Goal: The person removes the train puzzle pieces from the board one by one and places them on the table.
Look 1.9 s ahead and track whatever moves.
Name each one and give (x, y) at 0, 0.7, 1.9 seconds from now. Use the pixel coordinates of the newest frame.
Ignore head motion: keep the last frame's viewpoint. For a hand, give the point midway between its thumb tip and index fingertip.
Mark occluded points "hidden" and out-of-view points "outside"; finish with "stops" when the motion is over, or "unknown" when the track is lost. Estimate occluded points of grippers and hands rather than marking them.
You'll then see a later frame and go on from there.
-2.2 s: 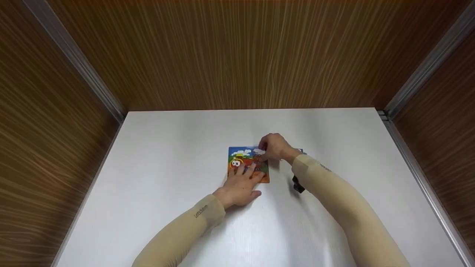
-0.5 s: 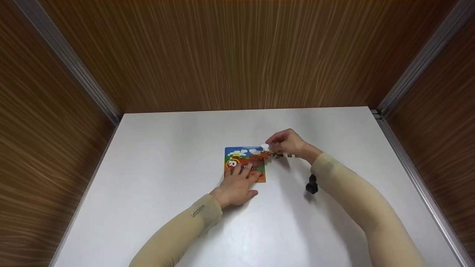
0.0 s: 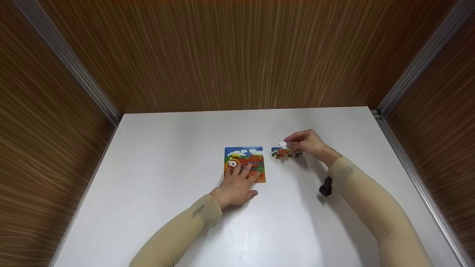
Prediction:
cloud and red corner puzzle piece: (284, 149) (308, 152) (309, 154)
right hand: (290, 141) (313, 144) (313, 145)

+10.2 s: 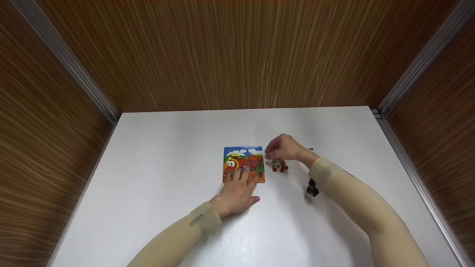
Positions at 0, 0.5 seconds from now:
right hand: (270, 153) (255, 153)

